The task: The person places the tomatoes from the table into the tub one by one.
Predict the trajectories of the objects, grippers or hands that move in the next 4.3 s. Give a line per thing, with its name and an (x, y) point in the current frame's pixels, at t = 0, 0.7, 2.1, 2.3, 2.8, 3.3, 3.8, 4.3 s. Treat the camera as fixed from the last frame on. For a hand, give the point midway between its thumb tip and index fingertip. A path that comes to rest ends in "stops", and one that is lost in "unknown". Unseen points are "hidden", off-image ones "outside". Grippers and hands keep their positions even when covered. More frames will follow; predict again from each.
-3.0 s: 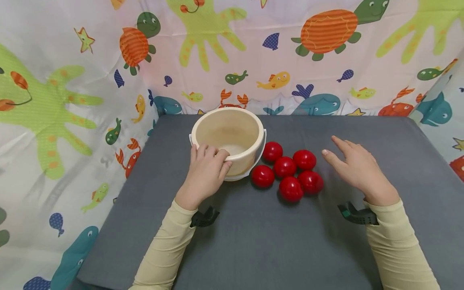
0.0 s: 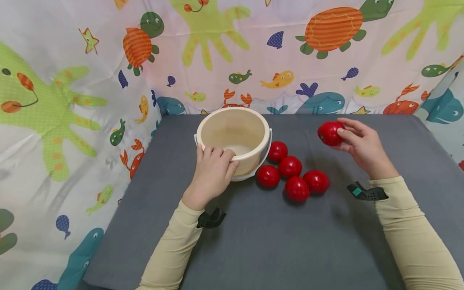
red tomato: (331, 134) (256, 100) (237, 147) (245, 152) stops
right hand: (336, 124) (258, 92) (230, 143) (229, 142) (228, 136) (261, 108) (345, 102) (366, 129)

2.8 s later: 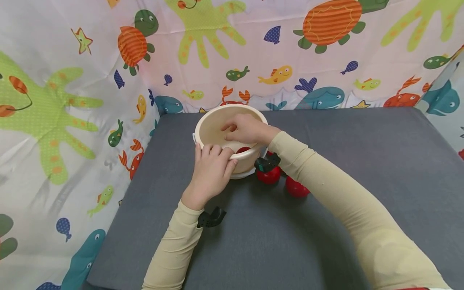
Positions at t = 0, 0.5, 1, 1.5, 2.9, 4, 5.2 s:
red tomato: (317, 178) (317, 178) (317, 178) (317, 178) (317, 178) (317, 178) (329, 160)
right hand: (226, 134) (259, 105) (343, 98) (365, 125) (323, 157) (314, 171) (330, 150)

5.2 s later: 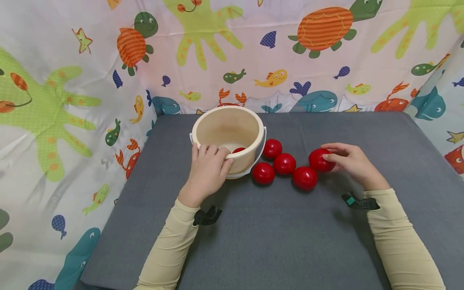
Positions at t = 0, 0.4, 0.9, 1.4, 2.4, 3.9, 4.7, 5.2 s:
red tomato: (322, 160) (322, 142) (289, 117) (248, 114) (228, 134) (225, 145) hidden hidden
right hand: (323, 151) (323, 133) (289, 108) (248, 106) (223, 127) (232, 117) (314, 122) (314, 146)

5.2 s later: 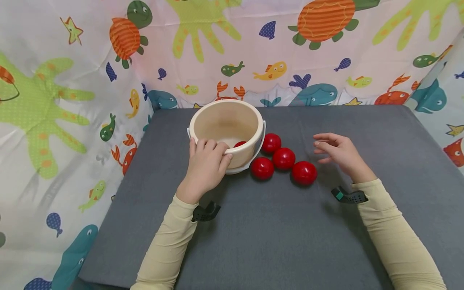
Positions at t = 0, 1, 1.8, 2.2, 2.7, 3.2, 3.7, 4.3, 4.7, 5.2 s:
red tomato: (304, 173) (303, 173) (303, 172) (305, 165) (300, 132) (262, 104) (223, 114) (222, 131) (223, 135) (231, 136)
right hand: (314, 141) (301, 164) (302, 164) (306, 156) (301, 122) (263, 92) (223, 105) (217, 124) (217, 130) (220, 127)

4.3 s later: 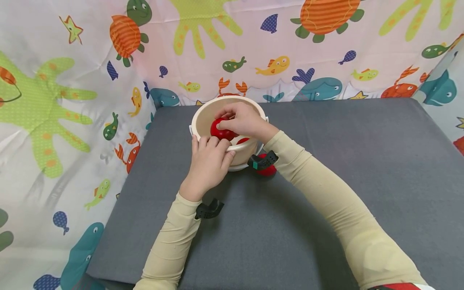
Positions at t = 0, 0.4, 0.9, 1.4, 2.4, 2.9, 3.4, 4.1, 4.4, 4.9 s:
red tomato: (224, 129) (225, 133) (232, 134) stops
right hand: (219, 121) (219, 127) (222, 124) (230, 110) (300, 121) (293, 137) (286, 147) (284, 149) (284, 149) (287, 142)

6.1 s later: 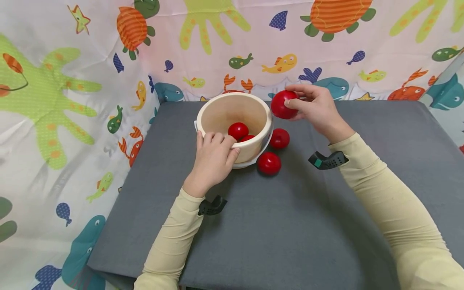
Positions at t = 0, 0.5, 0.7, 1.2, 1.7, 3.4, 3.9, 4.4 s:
red tomato: (285, 105) (262, 101) (248, 104) (238, 118) (238, 122) (219, 132) stops
right hand: (286, 95) (262, 93) (247, 98) (235, 111) (234, 117) (303, 113) (300, 133) (290, 142)

